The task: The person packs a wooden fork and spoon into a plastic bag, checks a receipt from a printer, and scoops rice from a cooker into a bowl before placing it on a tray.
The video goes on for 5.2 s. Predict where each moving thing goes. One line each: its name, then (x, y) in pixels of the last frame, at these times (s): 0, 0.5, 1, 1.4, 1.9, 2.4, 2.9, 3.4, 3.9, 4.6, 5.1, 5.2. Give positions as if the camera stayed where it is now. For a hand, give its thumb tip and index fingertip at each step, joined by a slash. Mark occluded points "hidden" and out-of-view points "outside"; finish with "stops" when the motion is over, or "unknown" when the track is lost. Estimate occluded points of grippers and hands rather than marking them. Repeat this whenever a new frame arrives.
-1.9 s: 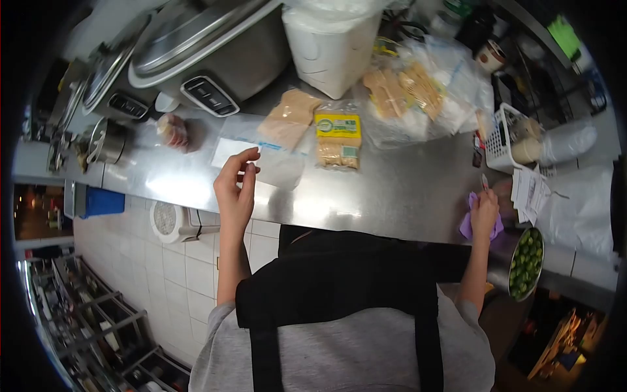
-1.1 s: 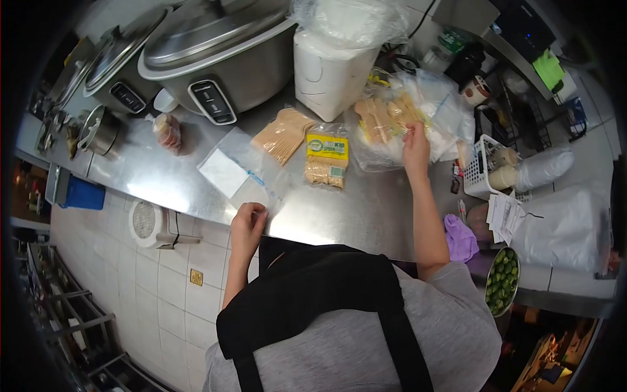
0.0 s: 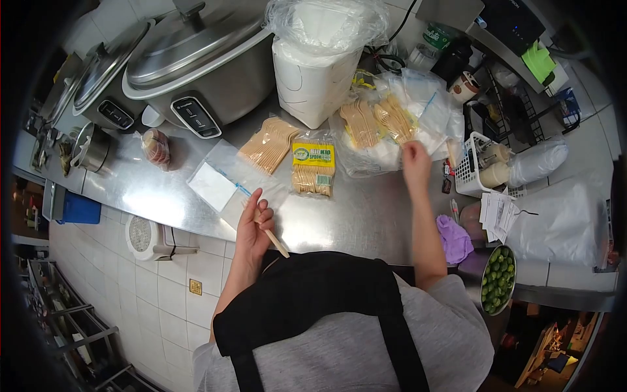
clear zip bag with white napkin: (235, 186) (235, 186) (235, 186) (235, 186) (235, 186) (235, 186) (235, 186) (235, 186) (234, 188) (268, 205) (275, 196) (270, 194)
wooden fork: (271, 236) (272, 237) (273, 234) (275, 231) (274, 233) (264, 233) (246, 237) (252, 223) (322, 204) (303, 210) hidden hidden
wooden spoon: hidden (392, 122) (402, 131) (398, 136) (410, 146) (342, 180) (245, 231) (257, 223) (320, 202) (302, 208) hidden hidden
left hand: (251, 198)/(260, 190) (254, 205)/(260, 195) (256, 205)/(266, 194) (256, 205)/(269, 194) (253, 207)/(266, 195) (243, 203)/(255, 196) (218, 210)/(207, 197) (228, 204)/(233, 199) (263, 227)/(254, 215) (288, 208)/(288, 199) (274, 178)/(274, 176) (265, 176)/(266, 171)
right hand: (405, 147)/(406, 146) (408, 129)/(409, 127) (422, 140)/(424, 142) (404, 146)/(413, 144) (423, 149)/(424, 152) (430, 175)/(426, 174) (269, 234)/(258, 239) (287, 228)/(277, 225) (338, 213)/(334, 218) (317, 215)/(314, 220) (308, 209)/(308, 213) (302, 206)/(300, 206)

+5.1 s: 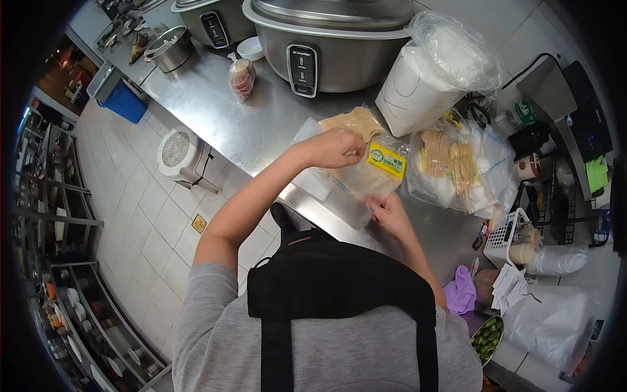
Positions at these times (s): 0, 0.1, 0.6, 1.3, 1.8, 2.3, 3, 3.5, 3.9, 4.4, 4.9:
clear zip bag with white napkin: (338, 176) (337, 171) (339, 137) (343, 164) (323, 144) (304, 172) (307, 175) (312, 172) (319, 184) (309, 193) (318, 164)
wooden fork: hidden hidden hidden hidden hidden (311, 157) hidden hidden hidden (316, 203) (329, 178)
wooden spoon: hidden hidden hidden hidden hidden (311, 157) hidden hidden hidden (314, 206) (327, 182)
left hand: (355, 159)/(354, 157) (352, 152)/(353, 149) (317, 106)/(312, 108) (313, 144)/(308, 144) (280, 150)/(278, 145) (266, 195)/(266, 193) (262, 190)/(264, 195) (303, 190)/(306, 168) (305, 190)/(313, 186) (293, 198)/(297, 200) (303, 187)/(315, 180)
right hand: (368, 201)/(364, 205) (367, 195)/(363, 195) (395, 170)/(392, 163) (387, 136)/(391, 127) (350, 123)/(352, 120) (347, 161)/(348, 162) (349, 155)/(350, 142) (351, 151)/(354, 134) (336, 148)/(337, 126) (392, 122)/(385, 126) (326, 135)/(331, 132)

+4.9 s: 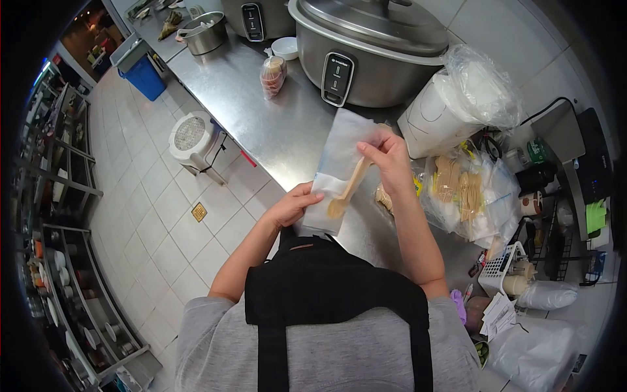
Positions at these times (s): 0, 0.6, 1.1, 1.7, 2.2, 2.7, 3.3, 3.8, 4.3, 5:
clear zip bag with white napkin: (339, 171) (335, 169) (326, 179) (318, 190) (316, 192) (336, 199) (350, 188) (320, 191) (317, 188) (346, 186)
wooden fork: (350, 186) (341, 197) hidden hidden hidden hidden hidden hidden hidden hidden
wooden spoon: (348, 190) (339, 200) hidden hidden hidden hidden hidden hidden hidden hidden
left hand: (323, 191)/(334, 187) (327, 179)/(337, 181) (313, 203)/(320, 196) (298, 196)/(305, 210) (292, 185)/(324, 186) (325, 191)/(338, 195) (342, 197)/(352, 196) (325, 180)/(334, 186) (315, 176)/(324, 181) (342, 171)/(350, 184)
right hand: (356, 145)/(360, 143) (352, 154)/(350, 140) (336, 198)/(337, 193) (337, 197)/(338, 198) (333, 200)/(336, 202) (341, 184)/(338, 180) (363, 174)/(360, 175) (586, 218)/(582, 215) (607, 210)/(606, 212) (589, 231)/(588, 227)

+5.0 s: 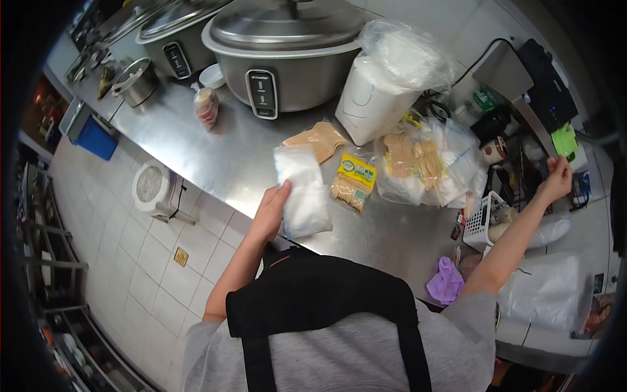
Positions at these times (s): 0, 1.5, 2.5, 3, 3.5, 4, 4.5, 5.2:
clear zip bag with white napkin: (303, 192) (398, 185) (456, 154) (456, 154) (456, 154) (456, 154) (456, 154) hidden
white printed receipt: hidden hidden (565, 74) (545, 178) outside hidden hidden hidden
white printed receipt: hidden hidden (562, 70) (529, 152) (460, 371) (449, 368) (407, 388) outside
left hand: (287, 182)/(300, 191) (318, 207)/(323, 199) (293, 179)/(306, 175) (438, 182)/(449, 160) (456, 362)/(464, 361) (446, 361)/(452, 358) (409, 377)/(413, 377) outside
right hand: (562, 158)/(560, 155) (430, 194)/(424, 191) (570, 83)/(587, 94) (564, 192)/(572, 172) outside unknown

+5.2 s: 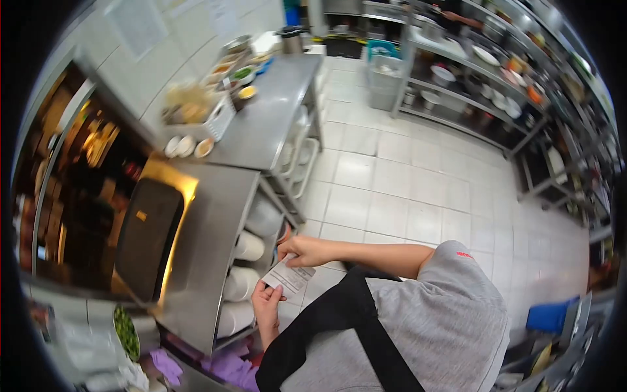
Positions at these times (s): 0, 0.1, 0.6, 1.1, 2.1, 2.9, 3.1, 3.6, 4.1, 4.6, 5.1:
white printed receipt: (289, 276) (308, 260) (426, 130) (449, 60) outside hidden hidden hidden hidden hidden hidden
left hand: (280, 286)/(275, 276) (295, 270)/(293, 261) (404, 130)/(403, 127) (410, 101)/(410, 102) (389, 96)/(386, 99) (384, 114)/(381, 118) (398, 74)/(388, 78) (472, 22)/(461, 9) (437, 17)/(425, 1) (423, 38)/(407, 16) (444, 157)/(412, 158)
right hand: (290, 265)/(285, 260) (314, 256)/(301, 245) (445, 141)/(435, 133) (459, 76)/(457, 73) outside (387, 38)/(390, 41) (398, 103)/(400, 104) (341, 119)/(339, 120) (335, 159)/(329, 163) (322, 196)/(317, 202) (294, 258)/(290, 262)

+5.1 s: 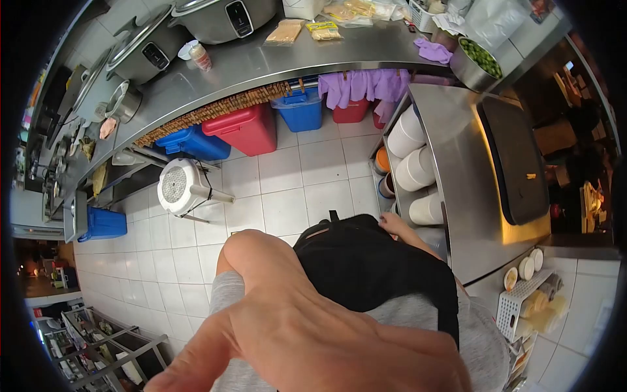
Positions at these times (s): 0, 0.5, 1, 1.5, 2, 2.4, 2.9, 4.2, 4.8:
right hand: (378, 225)/(380, 219) (363, 80)/(358, 75) (425, 48)/(427, 46) (416, 31)/(418, 30) outside outside (365, 8)/(368, 9) (364, 21)/(365, 22) (364, 17)/(365, 17)

